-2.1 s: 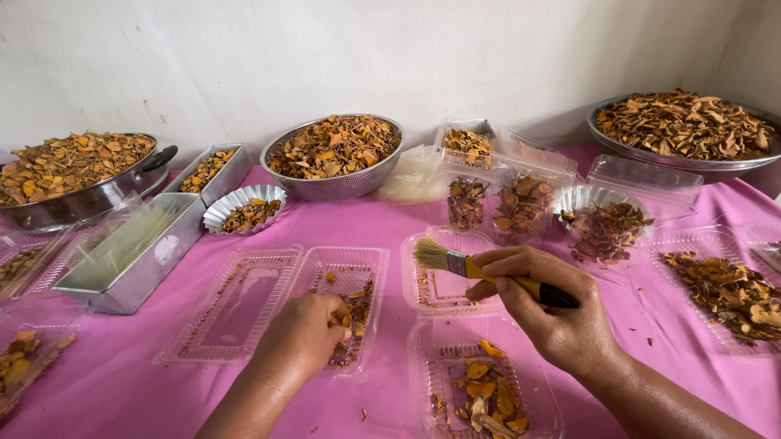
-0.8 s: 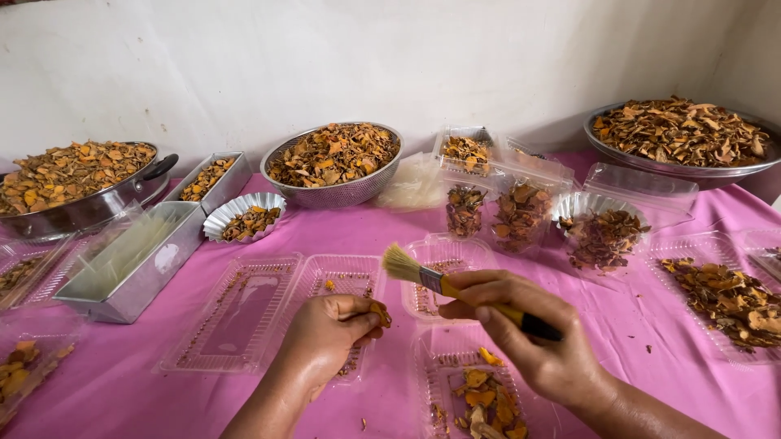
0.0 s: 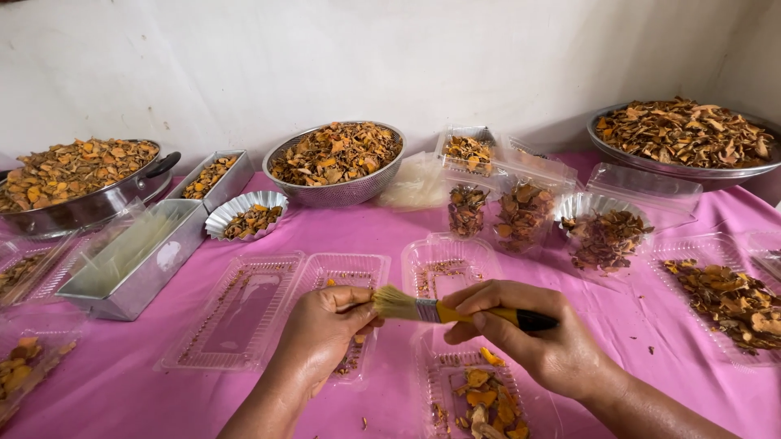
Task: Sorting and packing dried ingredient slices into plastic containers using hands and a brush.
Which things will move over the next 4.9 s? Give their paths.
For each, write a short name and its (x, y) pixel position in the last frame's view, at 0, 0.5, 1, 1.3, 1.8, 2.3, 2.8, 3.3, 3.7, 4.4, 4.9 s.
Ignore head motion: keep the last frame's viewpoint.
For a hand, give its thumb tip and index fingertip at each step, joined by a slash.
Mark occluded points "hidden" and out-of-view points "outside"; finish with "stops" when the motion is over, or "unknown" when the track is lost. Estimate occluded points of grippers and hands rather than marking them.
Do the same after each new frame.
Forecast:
yellow and black handled brush: (464, 313) (500, 273) (502, 275) (499, 277) (497, 278) (473, 297) (486, 281) (496, 272) stops
dried orange slices: hidden hidden hidden hidden hidden (378, 298) (391, 298) (461, 368) hidden hidden hidden
clear clamshell container with large slices: (473, 351) (473, 351) (473, 351) (473, 351) (473, 351) (473, 351) (473, 351) (473, 351) (473, 351) (489, 355) (500, 345)
left hand: (379, 306)/(390, 297) (477, 409)/(479, 396) (334, 315)/(358, 303) (354, 313)/(357, 296) (343, 310)/(347, 312) (377, 297)/(381, 294) (392, 296)/(394, 296) (466, 352)/(468, 347) (397, 375)/(397, 372) (441, 385)/(432, 375) (497, 413)/(497, 397)
right hand: (478, 317)/(456, 312) (508, 271)/(494, 273) (509, 272)/(495, 275) (506, 275)/(492, 277) (502, 277)/(488, 279) (483, 300)/(464, 299) (495, 291)/(478, 289) (501, 274)/(488, 275) (503, 272)/(490, 275) (502, 272)/(488, 278) (503, 270)/(491, 268)

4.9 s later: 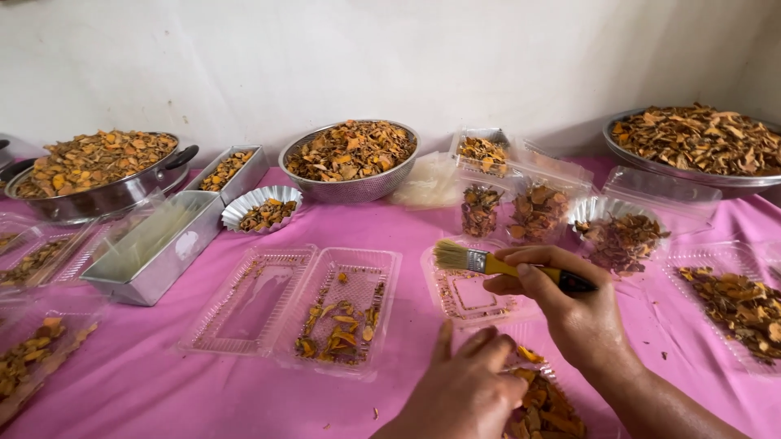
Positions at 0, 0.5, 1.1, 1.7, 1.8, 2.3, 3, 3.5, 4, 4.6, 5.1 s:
yellow and black handled brush: (512, 267) (513, 269) (512, 272) (512, 274) (513, 275) (510, 276) (511, 278) (499, 288) (500, 287) (502, 288) (482, 310)
dried orange slices: hidden hidden hidden hidden hidden hidden (337, 319) (331, 306) (332, 317) (336, 301) (398, 288)
clear clamshell container with large slices: (515, 341) (494, 339) stops
left hand: (509, 410)/(508, 394) outside/(461, 416) (355, 354)/(352, 329) (324, 343)/(350, 321) (321, 342)/(348, 329) (341, 323)/(346, 313) (340, 315)/(341, 316) (334, 307)/(339, 290) (328, 313)/(338, 307) (328, 303)/(341, 299) (405, 298)/(409, 291)
right hand: (519, 269)/(507, 266) (522, 268)/(513, 272) (521, 272)/(508, 277) (519, 274)/(506, 278) (519, 275)/(505, 278) (518, 276)/(506, 278) (516, 276)/(503, 280) (504, 287)/(492, 289) (504, 288)/(493, 290) (506, 288)/(492, 290) (490, 315)/(473, 311)

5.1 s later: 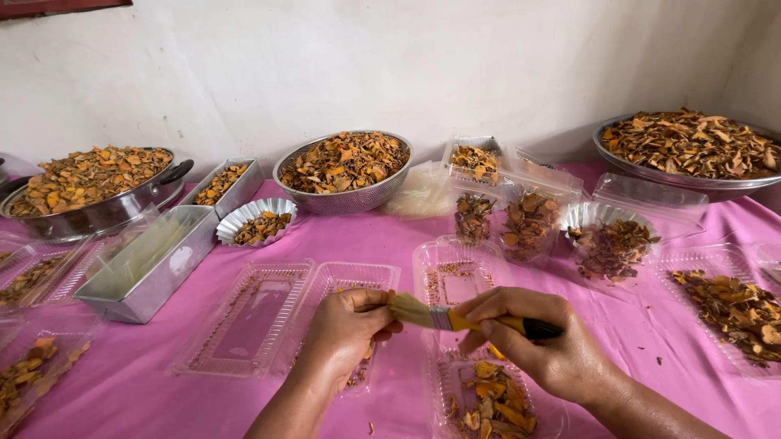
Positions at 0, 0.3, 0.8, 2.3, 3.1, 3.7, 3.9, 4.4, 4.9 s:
yellow and black handled brush: (473, 321) (482, 312) (484, 315) (500, 288) (488, 331) (485, 315) (512, 263) (511, 274) (507, 279)
dried orange slices: hidden hidden hidden hidden (395, 310) (392, 306) (412, 323) hidden hidden
clear clamshell container with large slices: (478, 354) (478, 354) (478, 354) (478, 354) (478, 354) (478, 354) (478, 354) (504, 347) (490, 351)
left hand: (399, 309)/(402, 302) (402, 313)/(405, 309) (394, 323)/(406, 321) (311, 336)/(324, 337) (398, 318)/(400, 307) (390, 318)/(395, 306) (415, 337)/(418, 325) (471, 375)/(502, 377) (466, 423)/(460, 402)
right hand: (482, 325)/(465, 322) (489, 312)/(473, 309) (491, 320)/(469, 315) (506, 293)/(491, 294) (486, 324)/(471, 324) (500, 308)/(479, 310) (527, 272)/(514, 266) (523, 272)/(511, 273) (517, 276)/(506, 282)

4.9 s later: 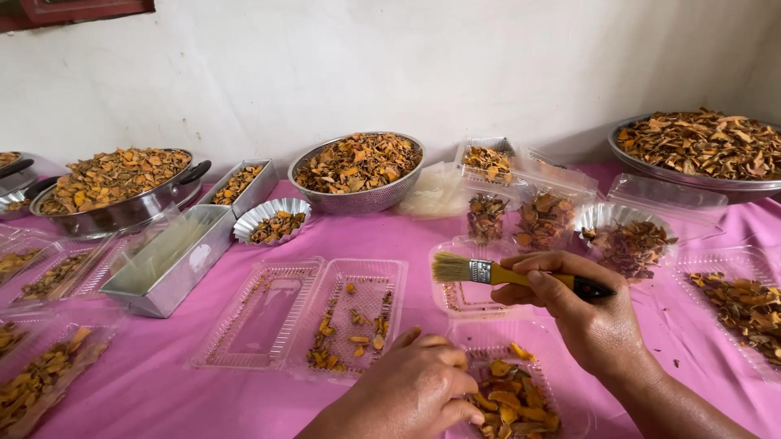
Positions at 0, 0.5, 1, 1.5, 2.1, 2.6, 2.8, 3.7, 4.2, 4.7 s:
yellow and black handled brush: (520, 277) (523, 276) (520, 279) (518, 279) (483, 318) (502, 296) (494, 300) (490, 320) (493, 306) (525, 270)
dried orange slices: hidden hidden (374, 328) (366, 320) (397, 314) (405, 326) (411, 330) (388, 300) (390, 297) hidden
left hand: (478, 419)/(472, 399) (376, 334)/(381, 316) (380, 346)/(383, 327) (367, 325)/(353, 334) (397, 313)/(407, 316) (409, 321)/(414, 324) (413, 328)/(419, 335) (394, 309)/(408, 306) (400, 308)/(409, 308) (530, 374)/(522, 372)
right hand: (530, 274)/(519, 280) (528, 275)/(517, 277) (527, 276)/(515, 280) (525, 276)/(511, 281) (496, 317)/(474, 314) (513, 303)/(490, 304) (504, 305)/(480, 303) (504, 319)/(482, 318) (513, 307)/(490, 304) (540, 269)/(528, 272)

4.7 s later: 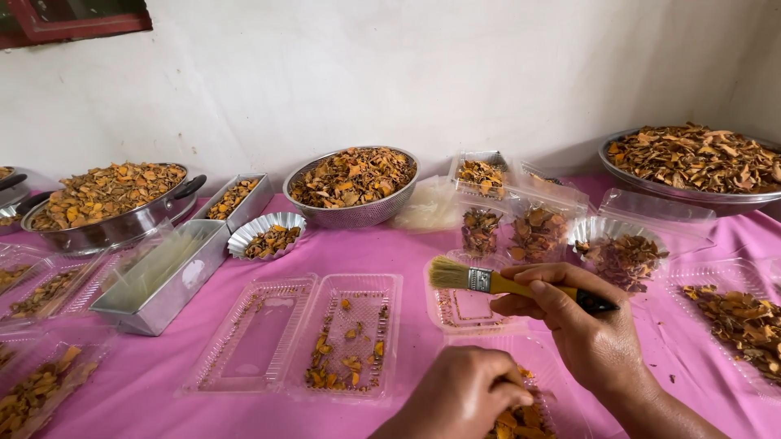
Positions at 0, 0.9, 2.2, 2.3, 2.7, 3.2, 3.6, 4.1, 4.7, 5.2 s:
yellow and black handled brush: (520, 287) (517, 297) (504, 308) (493, 317) (486, 334) (482, 349) (491, 346) (523, 285) (518, 292) (512, 300)
dried orange slices: hidden hidden (368, 326) (375, 330) (386, 332) (392, 339) (393, 336) (413, 326) hidden hidden
left hand: (527, 392)/(519, 390) (355, 349)/(354, 360) (374, 334)/(372, 328) (383, 337)/(380, 332) (389, 336)/(391, 326) (393, 351)/(385, 272) (389, 343)/(376, 269) (421, 336)/(424, 323) (458, 370)/(485, 358) (338, 323)/(346, 328)
right hand: (534, 286)/(523, 288) (527, 294)/(517, 300) (513, 309)/(498, 309) (505, 324)/(484, 318) (491, 347)/(466, 338) (494, 348)/(471, 345) (497, 343)/(475, 341) (530, 288)/(514, 288) (527, 290)/(512, 294) (520, 296)/(506, 298)

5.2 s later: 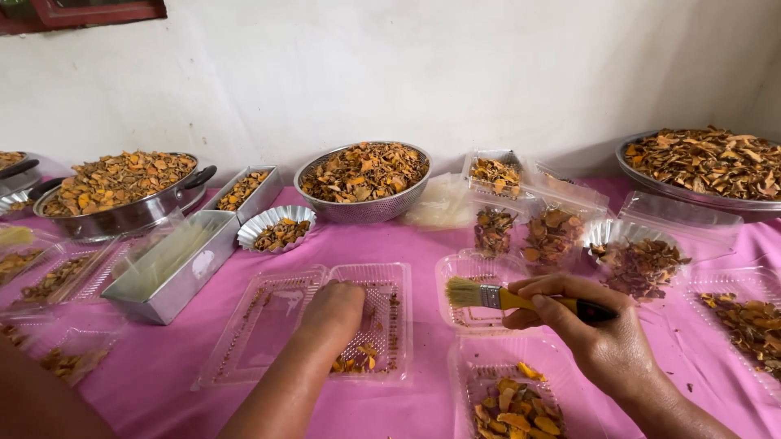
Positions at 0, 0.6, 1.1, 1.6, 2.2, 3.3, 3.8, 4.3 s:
yellow and black handled brush: (528, 301) (525, 305) (524, 307) (524, 308) (522, 307) (522, 308) (520, 309) (511, 320)
dried orange slices: hidden hidden hidden hidden hidden hidden (360, 368) (381, 319)
left hand: (347, 318)/(356, 324) (354, 306)/(365, 321) (349, 313)/(356, 323) (334, 323)/(359, 328) (346, 386)/(366, 384) (333, 372)/(360, 372) (338, 370)/(366, 381) (381, 328)/(384, 324)
right hand: (537, 297)/(522, 300) (532, 302)/(517, 302) (530, 302)/(515, 302) (528, 305)/(512, 306) (527, 305)/(512, 306) (524, 308)/(511, 309) (524, 309)/(510, 310) (520, 319)/(500, 317)

